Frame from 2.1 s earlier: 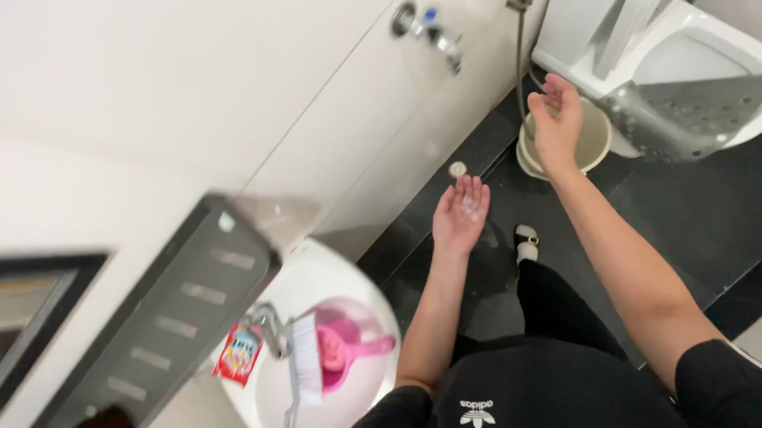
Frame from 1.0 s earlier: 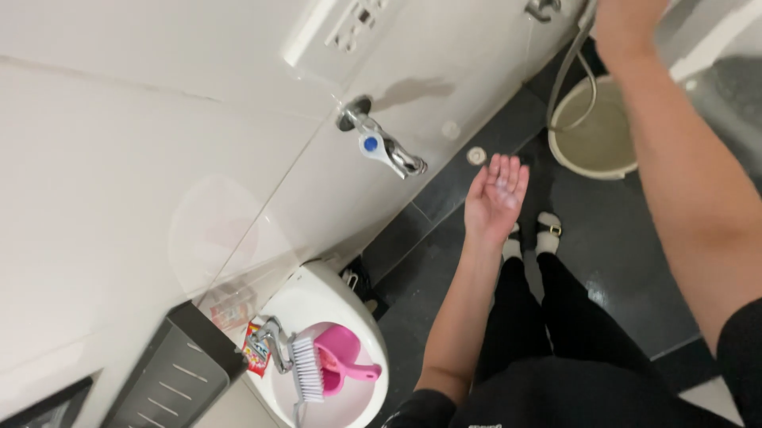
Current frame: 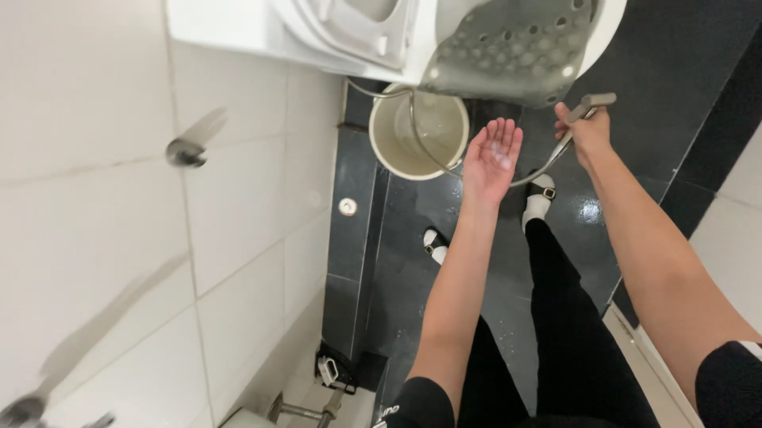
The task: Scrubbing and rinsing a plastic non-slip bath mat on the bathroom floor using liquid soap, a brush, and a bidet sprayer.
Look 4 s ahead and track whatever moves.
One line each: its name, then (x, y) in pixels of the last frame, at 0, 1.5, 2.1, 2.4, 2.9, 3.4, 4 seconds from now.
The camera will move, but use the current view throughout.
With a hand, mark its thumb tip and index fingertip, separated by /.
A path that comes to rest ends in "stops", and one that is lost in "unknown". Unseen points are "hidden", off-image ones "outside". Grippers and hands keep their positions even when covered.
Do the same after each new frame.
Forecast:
metal bidet sprayer: (581, 113) (628, 172) (622, 203) (613, 222) (590, 208) (563, 215) (489, 266)
translucent gray bath mat: (512, 50) (530, 147) (533, 193) (515, 195) (379, 323) (459, 199) (459, 199)
left hand: (484, 132)/(491, 126) (470, 197)/(490, 190) (473, 182)/(474, 175) (417, 222)/(422, 210) (334, 346)/(344, 331) (425, 229)/(431, 221) (412, 257)/(422, 240)
right hand: (560, 102)/(578, 100) (606, 141)/(605, 154) (604, 179)/(612, 163) (575, 197)/(570, 194) (600, 183)/(588, 191) (551, 183)/(552, 185) (494, 253)/(489, 245)

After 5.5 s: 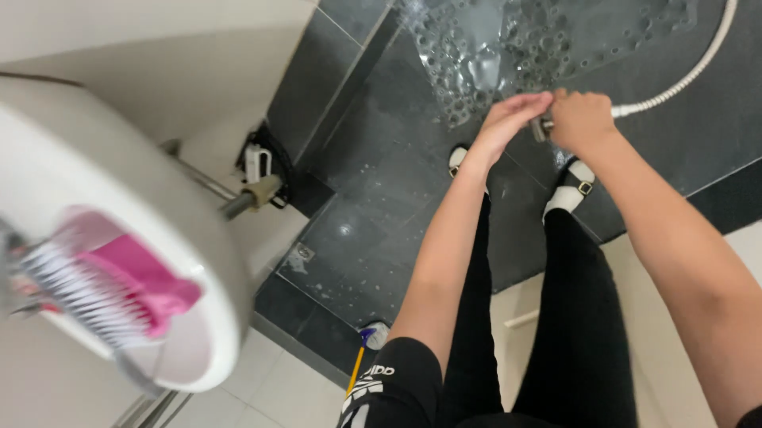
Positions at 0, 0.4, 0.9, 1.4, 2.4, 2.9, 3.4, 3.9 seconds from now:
metal bidet sprayer: (550, 125) (528, 93) (520, 99) (519, 108) (513, 109) (517, 107) (529, 96) (511, 102)
left hand: (539, 99)/(546, 95) (533, 66)/(523, 81) (492, 43)/(510, 38) (501, 55)/(518, 49) (506, 55)/(524, 48) (511, 48)/(524, 38) (516, 60)/(521, 47) (519, 50)/(514, 66)
right hand: (556, 124)/(564, 104) (532, 103)/(531, 77) (533, 105)/(530, 94) (525, 123)/(522, 107) (513, 124)/(505, 113) (518, 120)/(512, 123) (528, 109)/(522, 112) (514, 114)/(512, 117)

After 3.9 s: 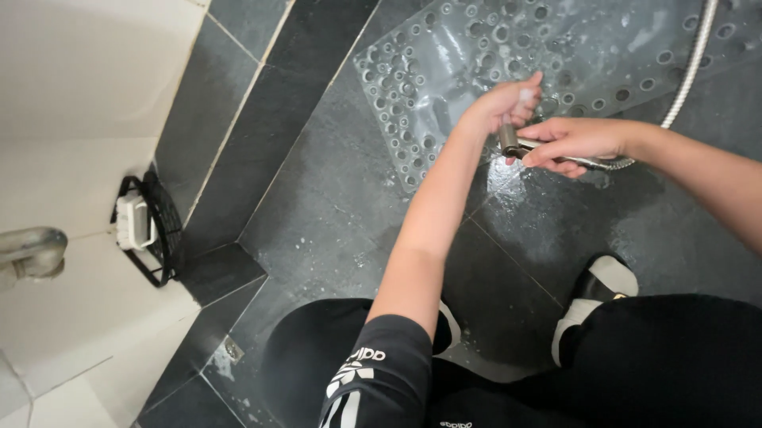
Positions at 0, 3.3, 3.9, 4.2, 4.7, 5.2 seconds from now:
metal bidet sprayer: (524, 144) hidden (586, 149) (588, 137) (514, 140) (484, 151)
gray long-handled scrub brush: hidden hidden (527, 59) (551, 53) (545, 63) (549, 50)
left hand: (539, 71)/(531, 93) (156, 182)/(158, 168) (496, 117)/(485, 125) (546, 111)/(544, 106) (516, 131)/(542, 110) (453, 164)/(492, 144)
right hand: (529, 163)/(525, 165) (524, 3)/(537, 3) (576, 175)/(596, 157) (580, 161)/(598, 143) (546, 114)/(537, 110) (519, 114)/(531, 91)

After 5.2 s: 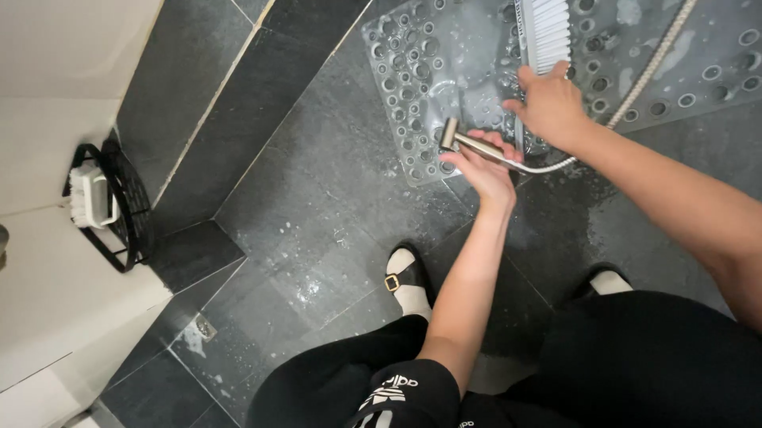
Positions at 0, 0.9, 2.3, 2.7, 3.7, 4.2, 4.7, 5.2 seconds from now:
metal bidet sprayer: (472, 144) (465, 91) (465, 112) (465, 113) (462, 111) (544, 98) (542, 89) (543, 75)
gray long-handled scrub brush: (542, 42) (760, 39) (501, 74) (478, 70) (607, 75) (752, 48) outside outside
left hand: (439, 154)/(480, 137) (436, 83)/(469, 68) (446, 108)/(469, 95) (445, 106)/(470, 92) (444, 103)/(464, 88) (521, 88)/(550, 77) (524, 80)/(553, 68) (522, 63)/(552, 48)
right hand: (508, 107)/(522, 84) (740, 84)/(747, 78) (566, 89)/(546, 49) (544, 81)/(532, 53) (624, 138)/(645, 81) (716, 107)/outside (740, 42)/outside outside

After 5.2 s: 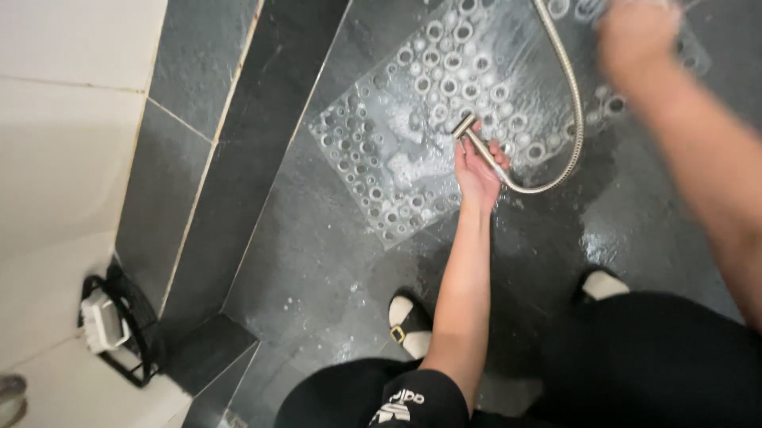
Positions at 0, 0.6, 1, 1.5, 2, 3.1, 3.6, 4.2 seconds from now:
metal bidet sprayer: (479, 144) (442, 105) (413, 104) (344, 150) (331, 189) (328, 195) (332, 195) (399, 155)
gray long-handled scrub brush: (570, 41) (490, 43) (455, 116) (440, 87) (382, 111) (375, 160) (425, 156) (515, 73)
left hand: (456, 138)/(479, 119) (418, 104)/(444, 85) (391, 96)/(421, 87) (324, 148)/(349, 131) (315, 192)/(326, 171) (311, 196)/(322, 174) (316, 197)/(325, 173) (378, 151)/(406, 132)
right hand: (605, 33)/(611, 4) (549, 83)/(534, 36) (503, 136)/(492, 103) (478, 150)/(464, 111) (438, 156)/(409, 125) (428, 169)/(393, 141) (472, 187)/(452, 149) (524, 131)/(529, 83)

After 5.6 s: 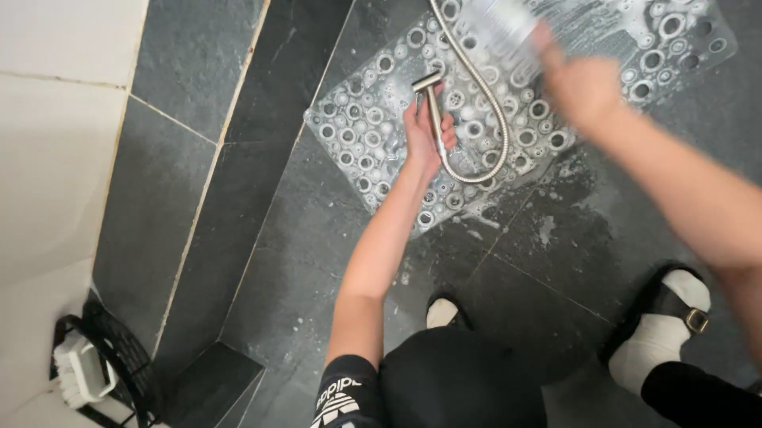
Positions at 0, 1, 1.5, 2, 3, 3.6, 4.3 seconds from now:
metal bidet sprayer: (433, 105) (437, 108) (417, 137) (367, 172) (293, 177) (252, 177) (324, 190)
gray long-handled scrub brush: (510, 30) (737, 71) (692, 86) (571, 78) (407, 63) (306, 94) (422, 148)
left hand: (415, 105)/(442, 88) (418, 101)/(447, 85) (399, 133)/(427, 115) (346, 171)/(368, 150) (284, 191)/(288, 179) (253, 188)/(249, 179) (336, 195)/(314, 184)
right hand: (568, 69)/(568, 15) (703, 122)/outside (670, 128)/(725, 85) (565, 118)/(586, 67) (431, 102)/(414, 61) (367, 139)/(331, 101) (481, 175)/(456, 147)

